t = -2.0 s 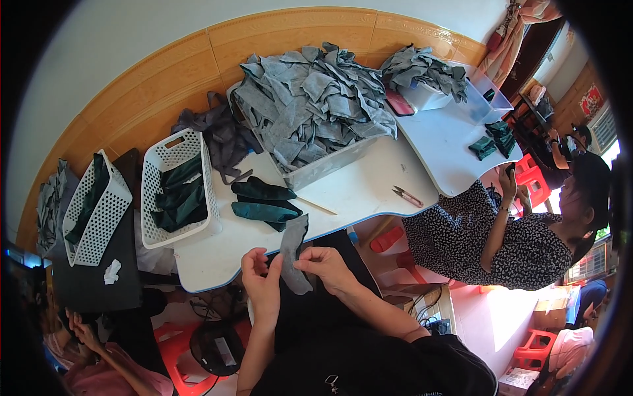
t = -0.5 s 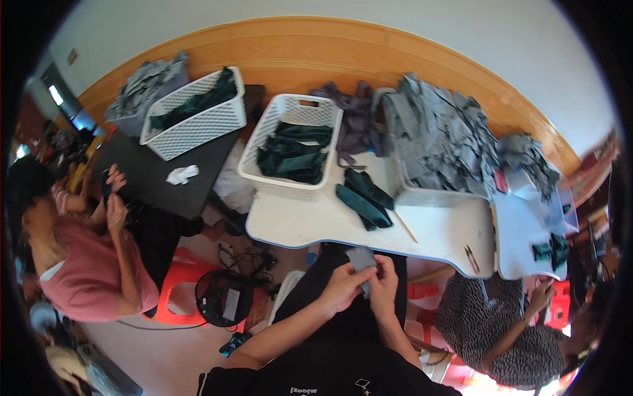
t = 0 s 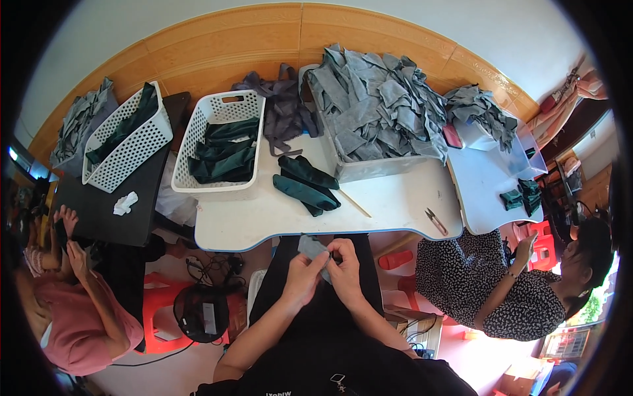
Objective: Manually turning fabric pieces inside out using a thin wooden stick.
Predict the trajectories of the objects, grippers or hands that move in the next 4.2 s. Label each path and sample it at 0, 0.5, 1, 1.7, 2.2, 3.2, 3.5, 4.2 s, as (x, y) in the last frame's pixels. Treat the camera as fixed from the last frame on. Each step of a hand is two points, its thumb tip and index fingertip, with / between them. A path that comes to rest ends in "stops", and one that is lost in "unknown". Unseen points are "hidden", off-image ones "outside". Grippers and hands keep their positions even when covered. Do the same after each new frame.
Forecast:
green fabric strip with gray reverse side: (315, 252) (317, 252) (323, 249) (310, 273) (300, 272) (326, 255) (313, 248) (311, 250)
left hand: (322, 252)/(326, 250) (315, 243)/(321, 246) (324, 251)/(330, 251) (320, 251)/(310, 263) (294, 257)/(293, 250) (312, 269)/(314, 257) (307, 262)/(307, 254) (308, 261)/(308, 261)
right hand: (324, 256)/(327, 251) (326, 255)/(324, 246) (327, 252)/(324, 241) (313, 264)/(314, 276) (334, 250)/(311, 261) (333, 243)/(319, 224) (323, 249)/(326, 237) (314, 262)/(318, 253)

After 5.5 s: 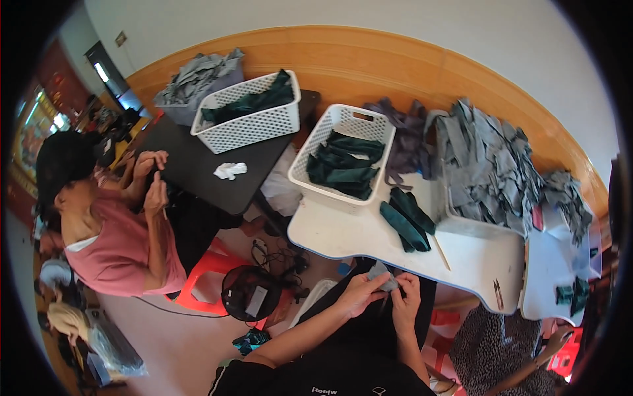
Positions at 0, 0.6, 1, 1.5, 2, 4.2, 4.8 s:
green fabric strip with gray reverse side: (383, 277) (386, 284) (396, 283) (379, 292) (363, 307) (393, 292) (375, 266)
left hand: (386, 279)/(390, 279) (394, 289)/(395, 289) (390, 285)/(394, 290) (386, 265)/(381, 269) (390, 274)/(381, 277) (362, 280)/(364, 276) (372, 255)/(375, 247)
right hand: (394, 289)/(395, 281) (391, 291)/(396, 280) (395, 286)/(400, 279) (379, 293)/(382, 286) (366, 308)/(362, 311) (418, 295)/(414, 289) (424, 275)/(422, 267)

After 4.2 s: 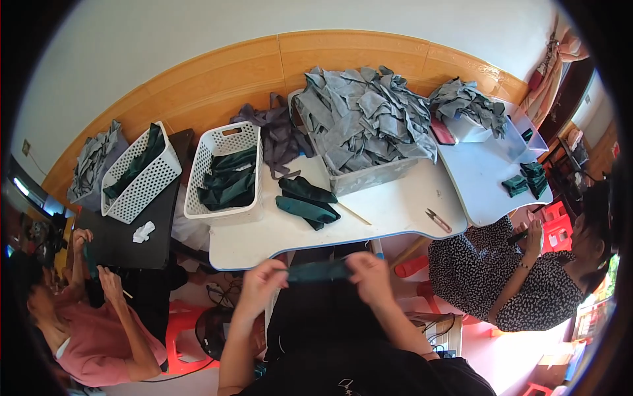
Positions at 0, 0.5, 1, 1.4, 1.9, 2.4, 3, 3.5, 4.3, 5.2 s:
green fabric strip with gray reverse side: (318, 271) (295, 257) (286, 270) (271, 254) (260, 259) (263, 258) (264, 262) (267, 256) (278, 265) (279, 268)
thin wooden stick: (353, 213) (353, 213) (360, 217) (343, 269) (307, 273) (308, 272) (302, 272) (304, 273) (302, 281) (304, 281)
left hand: (284, 274)/(285, 270) (285, 248)/(289, 240) (280, 263)/(285, 258) (262, 246)/(271, 239) (252, 254)/(262, 244) (255, 254)/(258, 247) (251, 253)/(255, 244) (266, 257)/(269, 248) (261, 249)/(270, 241) (262, 248)/(267, 241)
right hand: (345, 263)/(339, 259) (344, 242)/(340, 236) (377, 227)/(377, 228) (370, 287)/(363, 280) (343, 284)/(337, 276) (345, 285)/(338, 277) (339, 284)/(334, 277) (337, 284)/(332, 278) (322, 292)/(314, 291) (324, 299)/(315, 295)

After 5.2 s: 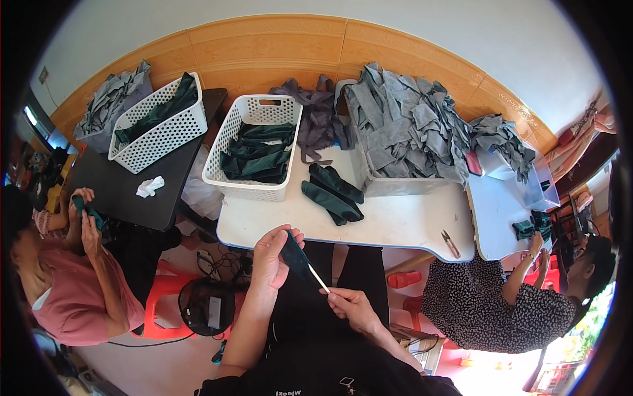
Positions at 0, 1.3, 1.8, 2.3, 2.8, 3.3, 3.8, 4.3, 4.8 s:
green fabric strip with gray reverse side: (295, 257) (300, 257) (293, 258) (294, 246) (297, 247) (297, 238) (292, 243) (289, 239) (293, 233)
thin wooden stick: (315, 274) (315, 275) (309, 275) (313, 267) (313, 266) stops
left hand: (282, 233)/(288, 227) (295, 238)/(299, 234) (284, 232)/(292, 233) (284, 224)/(294, 219) (289, 224)/(295, 219) (287, 217)/(295, 213) (287, 220)/(294, 217) (279, 211)/(289, 213) (293, 209)/(295, 205)
right hand: (331, 297)/(321, 291) (325, 294)/(312, 295) (323, 296)/(311, 295) (326, 287)/(313, 288) (325, 290)/(314, 286) (324, 281)/(313, 277) (318, 286)/(305, 285) (320, 286)/(307, 283) (328, 284)/(315, 285)

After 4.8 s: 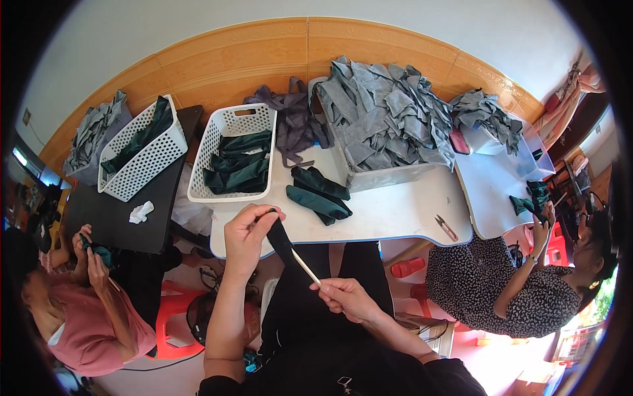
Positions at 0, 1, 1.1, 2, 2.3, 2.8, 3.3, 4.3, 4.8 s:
green fabric strip with gray reverse side: (279, 240) (276, 259) (275, 256) (275, 260) (279, 258) (277, 258) (280, 258) (276, 262) (282, 264)
thin wooden stick: (304, 265) (300, 271) (300, 270) (298, 275) (299, 276) (299, 275) (302, 275) (297, 278) (300, 281)
left hand: (276, 216)/(277, 213) (258, 233)/(275, 224) (258, 231)/(274, 224) (261, 235)/(267, 226) (261, 237)/(272, 228) (257, 235)/(270, 231) (256, 238)/(264, 219) (259, 238)/(266, 230) (269, 240)/(276, 234)
right hand: (323, 285)/(311, 288) (314, 283)/(302, 282) (315, 283)/(304, 282) (313, 289)/(302, 287) (311, 291)/(299, 289) (312, 291)/(300, 290) (313, 289)/(300, 289) (309, 291)/(296, 293) (310, 294)/(297, 296)

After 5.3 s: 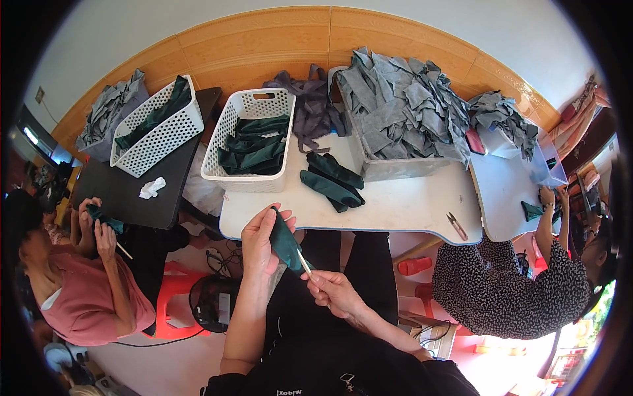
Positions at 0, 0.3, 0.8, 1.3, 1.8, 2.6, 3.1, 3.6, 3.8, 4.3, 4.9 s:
green fabric strip with gray reverse side: (286, 244) (293, 244) (288, 241) (290, 241) (287, 237) (299, 229) (297, 229) (296, 232) (297, 232) (272, 211) (265, 127)
thin wooden stick: (304, 261) (306, 262) (305, 257) (305, 261) (305, 255) (357, 202) (358, 202) (343, 200) (346, 202) (353, 213) (351, 194)
left hand: (270, 211)/(278, 205) (280, 216)/(288, 212) (271, 206)/(279, 201) (278, 214)/(286, 210) (275, 207)/(286, 209) (259, 212)/(260, 202) (248, 212)/(253, 208) (246, 212)/(253, 211) (248, 214)/(254, 209) (256, 203)/(252, 187) (245, 144)/(227, 127)
right hand: (315, 277)/(302, 279) (316, 277)/(303, 280) (316, 272)/(303, 274) (312, 275)/(301, 277) (313, 269)/(302, 270) (338, 237)/(339, 239) (344, 231)/(343, 242) (335, 233)/(336, 242) (335, 234)/(333, 233) (344, 242)/(339, 235) (357, 223)/(359, 213)

